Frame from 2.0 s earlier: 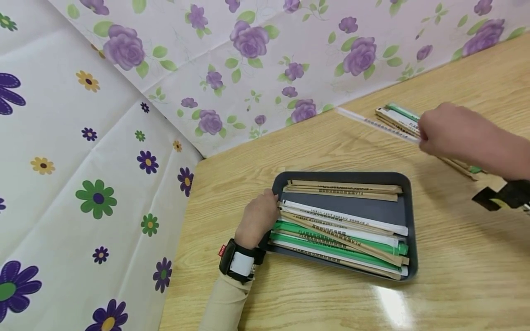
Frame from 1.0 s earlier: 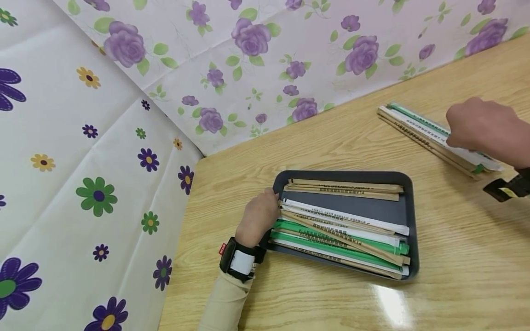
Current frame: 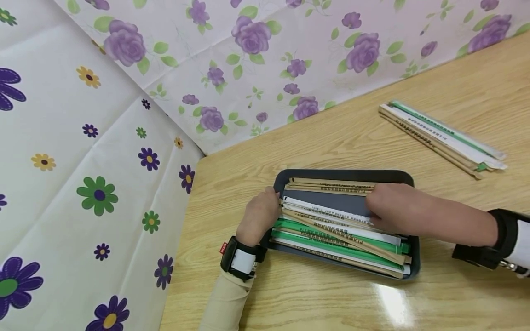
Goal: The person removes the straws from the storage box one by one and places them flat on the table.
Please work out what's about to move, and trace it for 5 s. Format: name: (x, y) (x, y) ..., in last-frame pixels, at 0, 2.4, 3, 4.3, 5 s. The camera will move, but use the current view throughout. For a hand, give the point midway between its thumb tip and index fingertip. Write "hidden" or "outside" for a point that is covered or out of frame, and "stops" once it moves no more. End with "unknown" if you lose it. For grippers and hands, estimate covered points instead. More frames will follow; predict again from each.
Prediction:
white paper-wrapped straw: (344, 215) (438, 135) stops
white paper-wrapped straw: hidden (346, 217) (346, 217) (358, 185) (423, 129)
right hand: (370, 218) (445, 137) (381, 183) (376, 197) (432, 143)

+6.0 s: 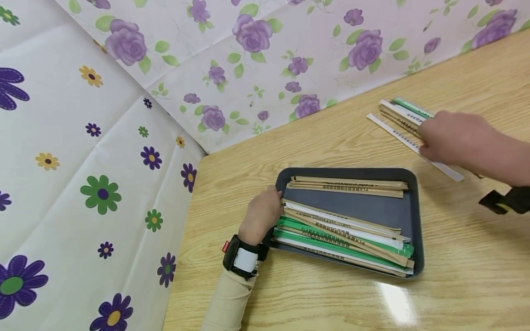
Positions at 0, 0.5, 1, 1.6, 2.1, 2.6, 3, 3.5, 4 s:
brown paper-wrapped straw: (342, 217) (342, 216) (344, 207) (395, 147) (432, 138) stops
right hand: (412, 156) (369, 225) (372, 214) (411, 159) (440, 146) unknown

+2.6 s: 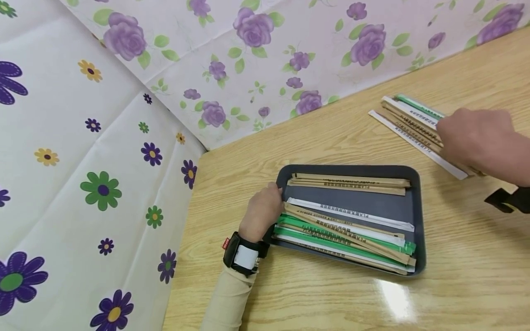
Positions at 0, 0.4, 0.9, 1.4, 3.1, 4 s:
brown paper-wrapped straw: (346, 186) (346, 186) (347, 185) (349, 185) (425, 141) (426, 143)

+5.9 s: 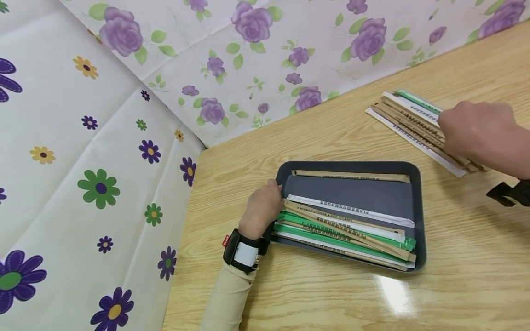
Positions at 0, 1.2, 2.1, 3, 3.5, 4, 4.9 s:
brown paper-wrapped straw: (347, 231) (347, 231) (346, 215) (414, 130) (425, 138) stops

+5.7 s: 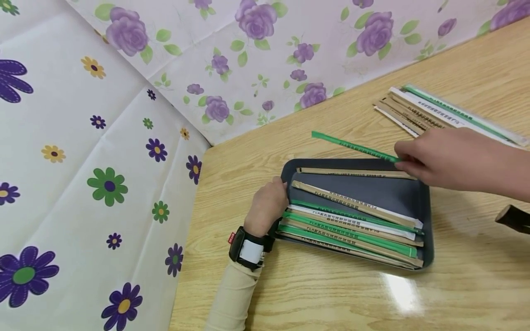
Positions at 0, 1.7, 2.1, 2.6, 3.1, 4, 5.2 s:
green paper-wrapped straw: (373, 153) (421, 141) stops
white paper-wrapped straw: (359, 203) (359, 203) (359, 203) (356, 202) (356, 201) (369, 156) hidden
right hand: (397, 168) (441, 150) (395, 162) (374, 210) (381, 210) (393, 169) unknown

